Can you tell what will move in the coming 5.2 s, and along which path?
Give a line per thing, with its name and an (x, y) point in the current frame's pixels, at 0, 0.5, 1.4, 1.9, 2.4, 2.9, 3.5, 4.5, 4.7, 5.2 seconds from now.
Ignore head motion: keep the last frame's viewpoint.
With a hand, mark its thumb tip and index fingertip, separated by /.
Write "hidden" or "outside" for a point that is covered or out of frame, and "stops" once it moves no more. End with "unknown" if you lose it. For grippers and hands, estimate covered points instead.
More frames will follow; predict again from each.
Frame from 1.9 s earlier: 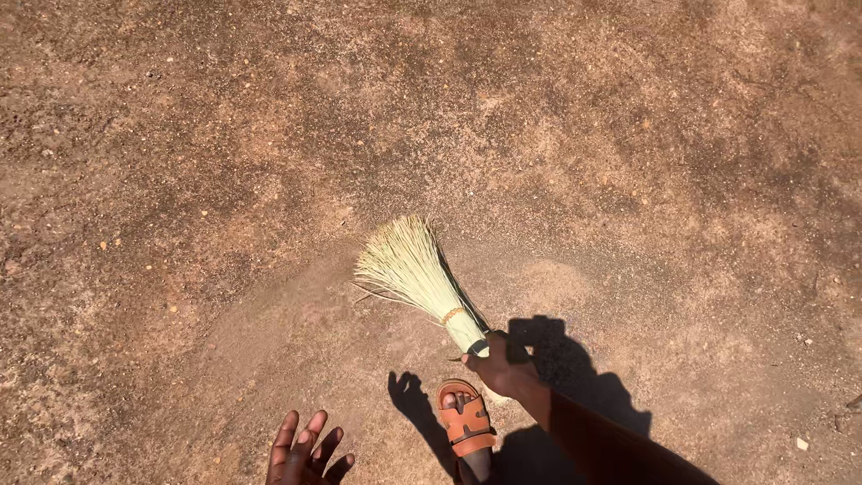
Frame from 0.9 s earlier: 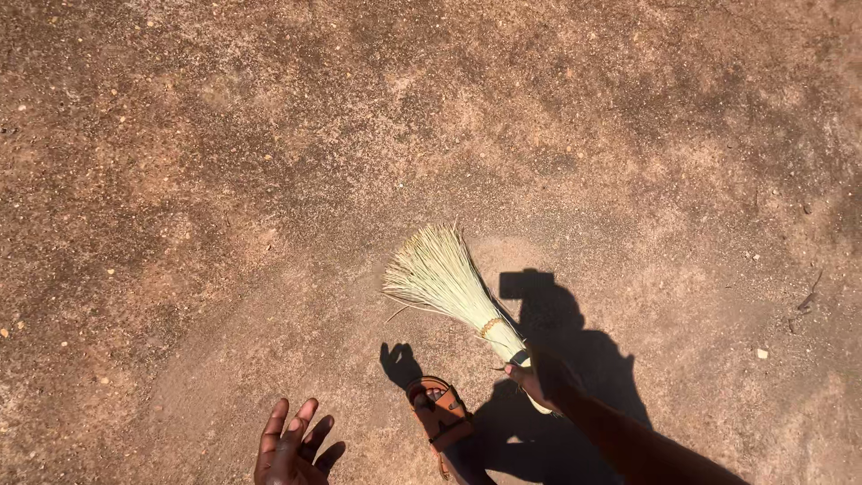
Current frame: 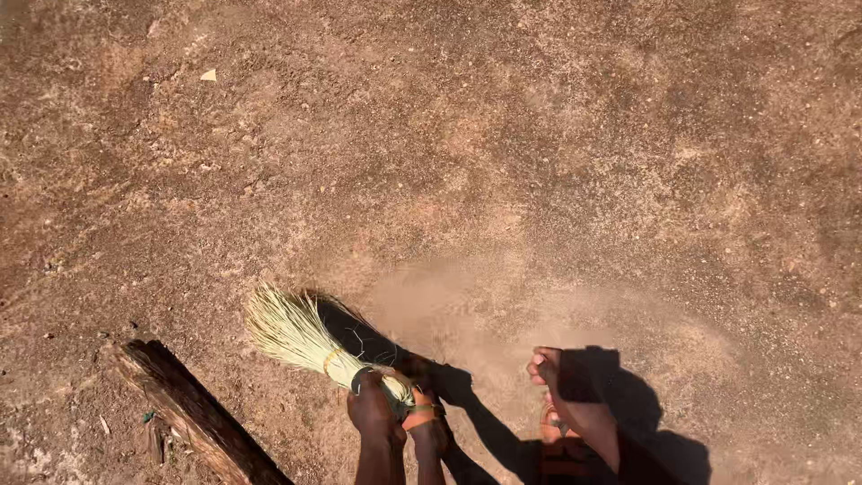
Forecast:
pale straw hand broom: (321, 352) (410, 311) (389, 289) (373, 310) (485, 298) (342, 268) (486, 258) (406, 238) (510, 270) (355, 192)
left hand: (364, 375)/(379, 375) (471, 356)/(461, 350) (446, 338)/(425, 341) (443, 370)/(427, 372) (525, 361)/(513, 367) (406, 307)/(380, 306) (520, 328)/(499, 313) (445, 296)/(410, 272) (506, 349)/(486, 305) (401, 237)/(370, 225)
right hand: (544, 368)/(543, 374) (555, 334)/(551, 334) (540, 334)/(535, 337) (556, 341)/(549, 343) (573, 343)/(568, 337) (587, 360)/(583, 360) (600, 362)/(595, 360) (578, 330)/(576, 330) (576, 331)/(575, 332) (579, 334)/(571, 342)

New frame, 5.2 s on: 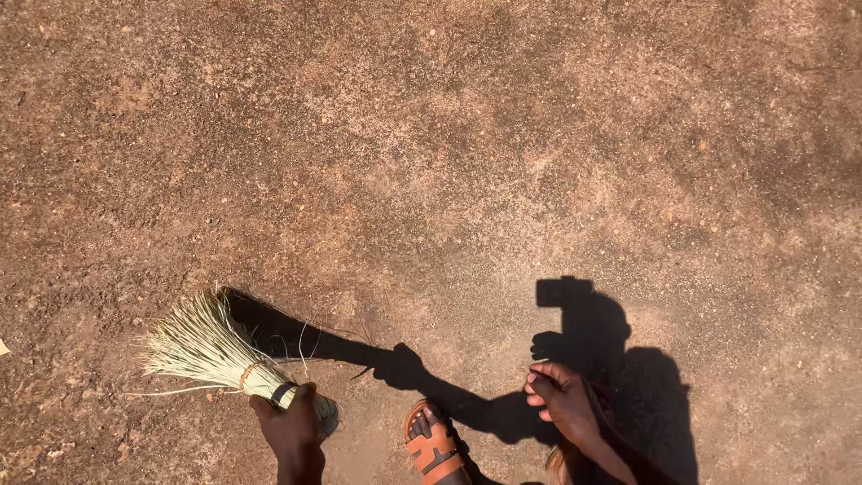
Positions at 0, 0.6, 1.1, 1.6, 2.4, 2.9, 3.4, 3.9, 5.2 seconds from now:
pale straw hand broom: (236, 366) (515, 323) (379, 397) (584, 329) (421, 308) (456, 300) (388, 344) (587, 327) (630, 356)
left hand: (310, 384)/(273, 385) (540, 398)/(495, 350) (457, 404)/(418, 404) (601, 418)/(556, 363) (475, 353)/(432, 335) (484, 393)/(446, 346) (449, 373)/(400, 374) (604, 424)/(562, 372) (481, 401)/(451, 387)
right hand: (531, 375)/(529, 380) (598, 390)/(594, 387) (582, 391)/(575, 385) (630, 390)/(626, 384) (610, 377)/(604, 372) (601, 389)/(595, 385) (604, 400)/(598, 394) (612, 407)/(585, 405) (620, 435)/(640, 438)

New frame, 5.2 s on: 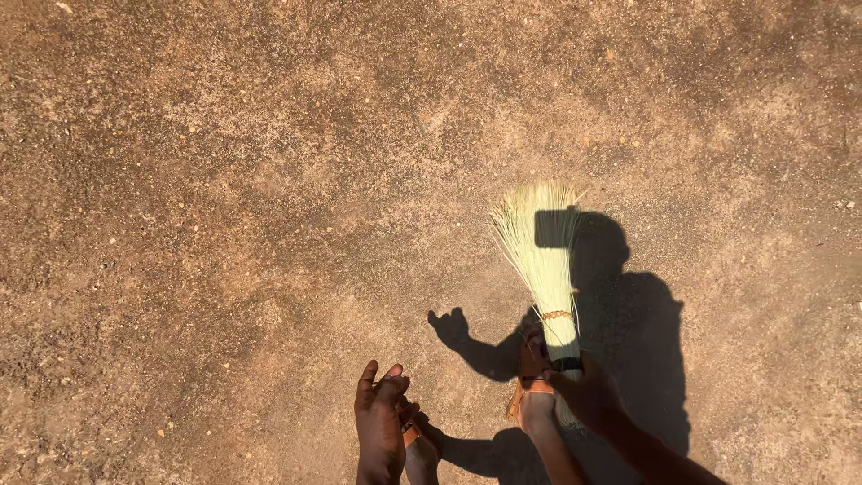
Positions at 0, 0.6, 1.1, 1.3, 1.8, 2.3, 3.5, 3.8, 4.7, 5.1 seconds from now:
pale straw hand broom: (554, 295) (454, 337) (582, 308) (476, 359) (553, 333) (522, 334) (495, 343) (496, 348) (371, 334) (405, 307)
left hand: (399, 380)/(373, 366) (407, 366)/(385, 357) (414, 372)/(392, 358) (428, 374)/(406, 358) (431, 369)/(409, 352) (431, 374)/(409, 356) (436, 371)/(416, 351) (444, 365)/(424, 346) (448, 365)/(426, 353) (450, 349)/(444, 350)
right hand: (548, 373)/(568, 371) (496, 396)/(509, 373) (572, 381)/(585, 377) (521, 435)/(530, 399) (590, 415)/(601, 395) (537, 420)/(542, 403) (538, 414)/(541, 394) (539, 420)/(546, 400) (484, 409)/(481, 405) (584, 374)/(580, 366)

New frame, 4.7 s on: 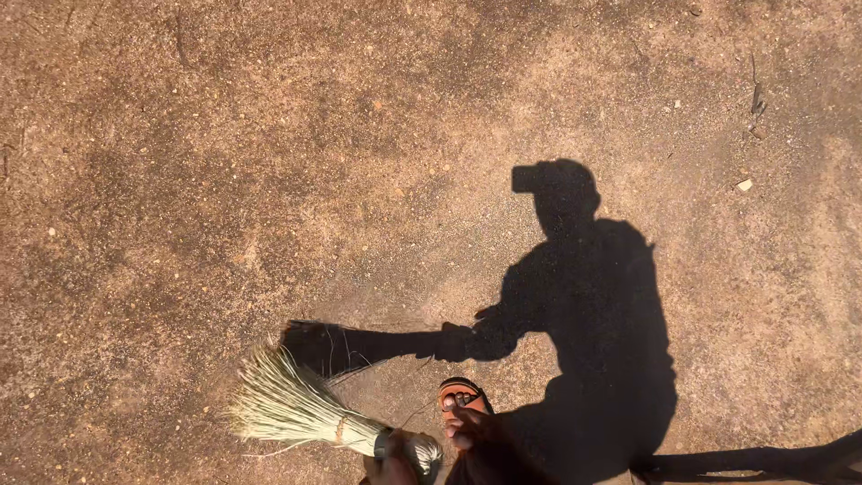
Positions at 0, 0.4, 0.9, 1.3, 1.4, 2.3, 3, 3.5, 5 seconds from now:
pale straw hand broom: (325, 423) (352, 377) (335, 385) (203, 473) (224, 438) (283, 406) (449, 292) (357, 351) (382, 278)
left hand: (408, 413)/(390, 409) (410, 394)/(409, 395) (396, 436)/(358, 423) (254, 445)/(249, 458) (284, 422)/(272, 430) (339, 399)/(327, 401) (473, 367)/(439, 334) (414, 368)/(402, 375) (428, 323)/(408, 311)
right hand: (451, 443)/(453, 436) (534, 358)/(533, 349) (498, 364)/(496, 360) (448, 352)/(447, 343) (459, 355)/(456, 344) (516, 349)/(516, 343) (528, 350)/(528, 346) (516, 350)/(515, 351) (549, 362)/(547, 371)

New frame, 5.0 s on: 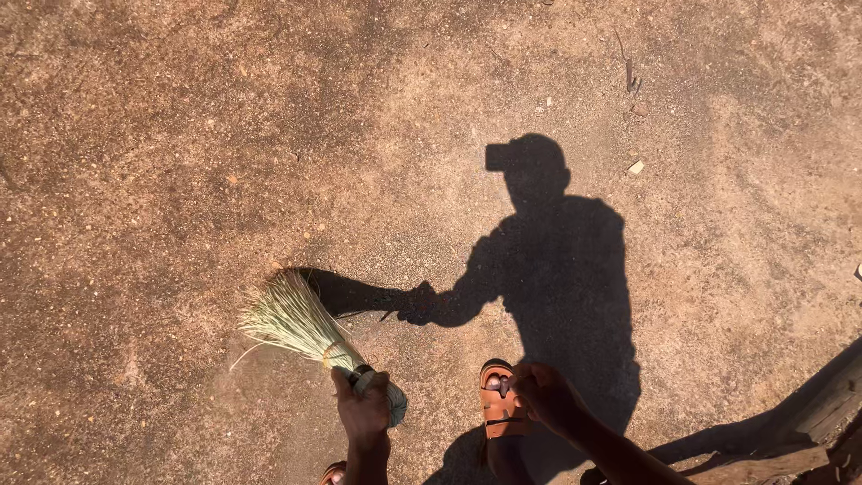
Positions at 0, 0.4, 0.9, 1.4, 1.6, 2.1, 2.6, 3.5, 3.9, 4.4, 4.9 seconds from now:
pale straw hand broom: (321, 344) (299, 441) (408, 368) outside outside (482, 371) outside (489, 441) (480, 329) (514, 317) (517, 293)
left hand: (380, 377)/(358, 368) (371, 418)/(345, 424) (452, 378)/(462, 381) (478, 468)/outside outside (545, 376)/(517, 377) outside (586, 443)/(559, 463) (563, 446)/(543, 450) (528, 447)/(520, 451) outside/(485, 482)
right hand: (511, 381)/(512, 390) (537, 379)/(535, 379) (554, 356)/(552, 350) (559, 349)/(551, 344) (564, 348)/(554, 344) (560, 298)/(555, 293) (543, 371)/(544, 369) (556, 426)/(550, 407) (539, 311)/(529, 300) (567, 317)/(556, 297) (573, 283)/(556, 258)

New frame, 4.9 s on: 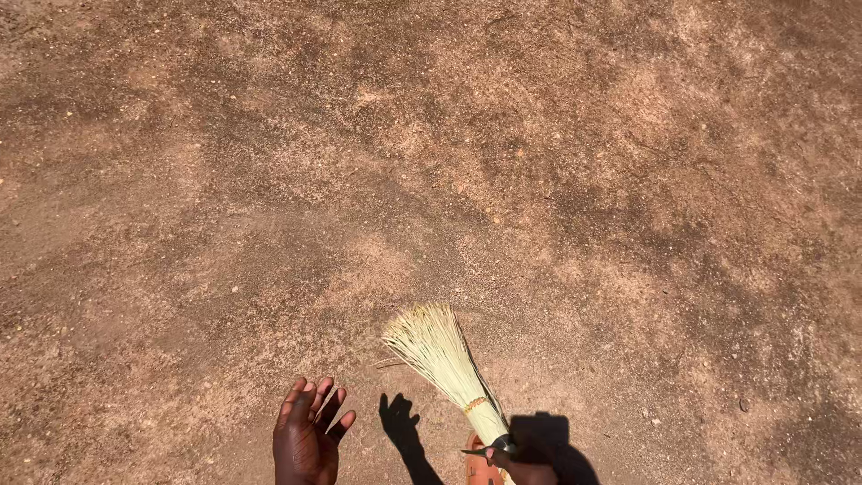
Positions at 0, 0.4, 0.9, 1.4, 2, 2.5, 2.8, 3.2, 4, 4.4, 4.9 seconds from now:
pale straw hand broom: (465, 391) (496, 389) (444, 379) (508, 333) (465, 342) (436, 400) (463, 407) (599, 410) (523, 335) (493, 347) (527, 363)
left hand: (309, 386)/(302, 382) (297, 389)/(291, 386) (311, 369)/(304, 373) (316, 367)/(312, 363) (349, 424)/(337, 421) (363, 425)/(351, 424) (353, 421)/(340, 418) (351, 425)/(335, 422) (345, 424)/(330, 420) (348, 428)/(332, 424) (353, 418)/(336, 413)
right hand: (496, 441)/(507, 424) (492, 444)/(510, 423) (465, 460)/(479, 442) (501, 402)/(505, 395) (487, 402)/(498, 401) (465, 466)/(494, 402) (492, 481)/(507, 448) (575, 471)/(586, 482) (531, 388)/(530, 396) (502, 417)/(516, 407) (537, 424)/(543, 429)

